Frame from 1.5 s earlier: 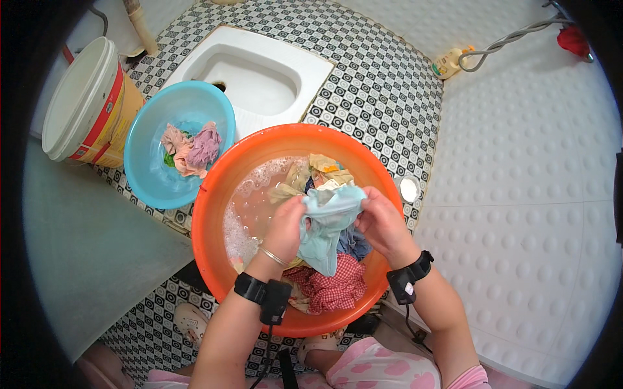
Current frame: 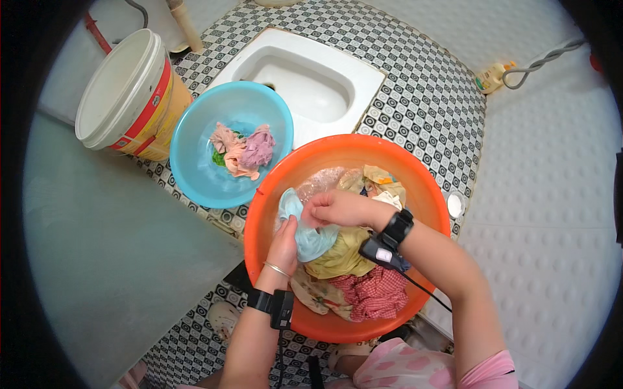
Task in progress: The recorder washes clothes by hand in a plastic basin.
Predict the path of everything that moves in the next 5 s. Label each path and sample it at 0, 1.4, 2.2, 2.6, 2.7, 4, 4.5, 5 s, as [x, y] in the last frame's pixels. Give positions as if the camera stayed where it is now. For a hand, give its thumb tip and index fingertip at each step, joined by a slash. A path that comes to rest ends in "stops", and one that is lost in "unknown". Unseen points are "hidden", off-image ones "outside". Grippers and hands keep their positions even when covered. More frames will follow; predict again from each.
light blue underwear: [307, 231] [385, 239] [369, 223] [403, 222] [406, 219] [382, 221] [380, 234] [381, 223]
left hand: [292, 215]/[302, 208] [381, 212]/[386, 212] [369, 218]/[383, 220] [382, 223]/[383, 221] [383, 225]/[385, 224] [374, 205]/[387, 211] [366, 203]/[381, 210] [370, 210]/[384, 214]
right hand: [315, 210]/[303, 209] [390, 233]/[388, 230] [371, 242]/[379, 244] [415, 213]/[411, 206] [423, 205]/[419, 192] [386, 232]/[389, 226] [380, 246]/[391, 238] [373, 244]/[378, 245]

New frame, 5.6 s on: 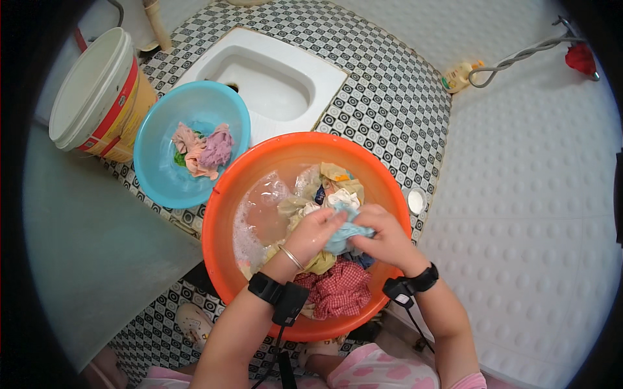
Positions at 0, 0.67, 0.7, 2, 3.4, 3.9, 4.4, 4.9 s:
light blue underwear: [346, 230] [369, 211] [368, 212] [325, 222] [269, 204] [274, 202] [283, 199] [354, 156]
small white garment: [343, 199] [343, 199] [343, 199] [343, 199] [260, 187] [278, 182] [284, 174] [365, 137]
beige printed garment: [333, 181] [333, 181] [333, 181] [333, 181] [312, 206] [304, 190] [304, 190] [331, 182]
left hand: [336, 210]/[343, 218] [355, 227]/[356, 217] [353, 228]/[352, 217] [299, 250]/[288, 253] [260, 203]/[258, 185] [261, 216]/[254, 204] [306, 232]/[304, 220] [320, 200]/[305, 182]
right hand: [352, 239]/[354, 228] [398, 184]/[388, 182] [400, 183]/[390, 181] [357, 217]/[361, 206] [335, 232]/[334, 226] [306, 197]/[312, 190] [314, 178]/[313, 171] [370, 156]/[369, 127]

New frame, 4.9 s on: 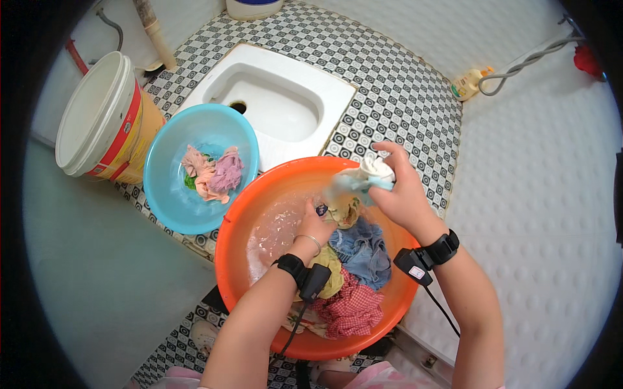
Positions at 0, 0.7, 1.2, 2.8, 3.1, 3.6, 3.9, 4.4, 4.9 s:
light blue underwear: [362, 185] [287, 223] [292, 229] [277, 215] [255, 239] [271, 231] [251, 228] [278, 226] [273, 238]
small white garment: [373, 168] [297, 206] [291, 207] [281, 230] [280, 234] [279, 239] [280, 242] [282, 246] [284, 251]
beige printed garment: [340, 211] [355, 285] stops
left hand: [330, 222]/[314, 204] [318, 264]/[317, 254] [262, 230]/[257, 228] [261, 237]/[269, 235] [255, 228]/[272, 221] [256, 235]/[267, 232] [248, 226]/[271, 221] [258, 234]/[268, 232] [259, 227]/[272, 222]
right hand: [378, 184]/[376, 154] [322, 210]/[321, 197] [308, 201]/[315, 197] [303, 205]/[311, 196] [253, 242]/[253, 235] [295, 220]/[299, 205] [251, 247]/[256, 247] [300, 209]/[302, 198] [271, 224]/[274, 218]

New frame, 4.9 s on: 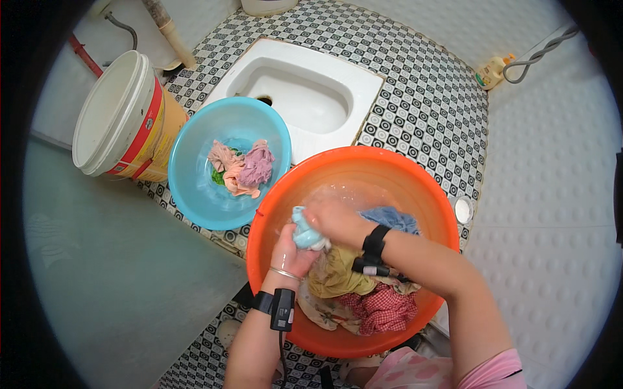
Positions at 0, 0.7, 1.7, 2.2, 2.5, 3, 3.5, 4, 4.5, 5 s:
light blue underwear: [307, 231] [292, 236] [314, 234] [282, 244] [304, 236] [287, 218] [306, 217] [313, 223] [314, 224] [283, 239]
small white garment: [319, 245] [302, 215] [314, 212] [287, 243] [320, 213] [288, 239] [322, 219] [312, 241] [306, 241] [321, 214]
left hand: [292, 221]/[305, 216] [288, 217]/[307, 214] [291, 219]/[302, 213] [287, 219]/[304, 215] [293, 224]/[301, 216] [289, 221]/[305, 215] [304, 242]/[304, 238] [295, 229]/[303, 229] [290, 219]/[306, 210] [287, 224]/[302, 220]
right hand: [305, 217]/[308, 212] [298, 239]/[297, 232] [340, 201]/[344, 196] [295, 249]/[288, 236] [345, 204]/[343, 187] [292, 241]/[289, 235] [337, 197]/[341, 186] [318, 217]/[319, 204] [333, 206]/[332, 197] [290, 251]/[287, 242]

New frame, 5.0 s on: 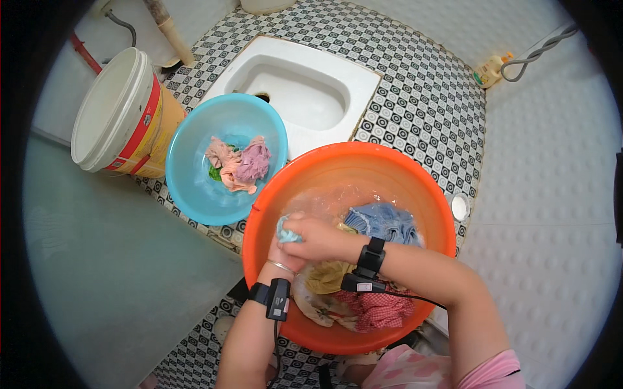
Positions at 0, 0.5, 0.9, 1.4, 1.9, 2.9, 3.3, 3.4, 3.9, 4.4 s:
light blue underwear: [287, 230] [314, 215] [310, 239] [308, 223] [320, 217] [313, 220] [324, 213] [328, 214] [314, 225] [363, 208]
small white garment: [325, 204] [340, 183] [322, 202] [329, 198] [334, 195] [308, 246] [320, 252] [318, 251] stops
left hand: [291, 217]/[306, 213] [297, 221]/[302, 220] [298, 210]/[317, 207] [300, 211]/[315, 211] [303, 220]/[308, 215] [296, 228]/[309, 223] [314, 228]/[324, 217] [308, 235]/[315, 226] [304, 238]/[281, 225] [318, 217]/[317, 216]
right hand: [293, 243]/[291, 233] [340, 200]/[347, 189] [310, 227]/[309, 224] [319, 225]/[313, 212] [348, 193]/[350, 185] [313, 218]/[313, 207] [335, 214]/[336, 208] [353, 198]/[354, 195] [339, 215]/[335, 210] [407, 189]/[412, 184]

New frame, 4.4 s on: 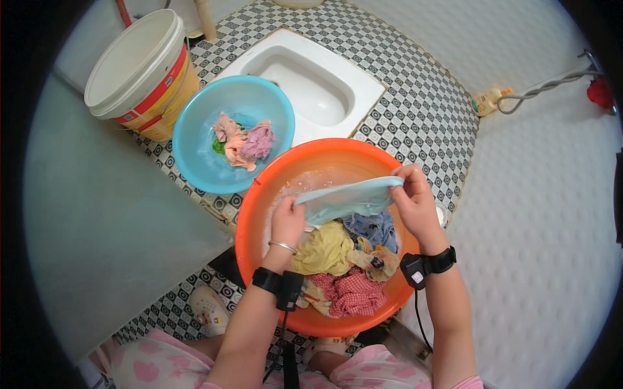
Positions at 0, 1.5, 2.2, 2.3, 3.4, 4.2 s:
light blue underwear: [348, 198] [337, 202] [375, 194] [378, 195] [334, 217] [354, 219]
left hand: [305, 202]/[302, 202] [297, 181]/[323, 181] [333, 231]/[329, 224] [333, 232]/[329, 226] [331, 198]/[346, 198] [350, 212]/[354, 214]
right hand: [390, 185]/[394, 181] [355, 216]/[356, 202] [426, 176]/[423, 170] [430, 175]/[427, 169] [343, 228]/[339, 212] [354, 218]/[352, 199]

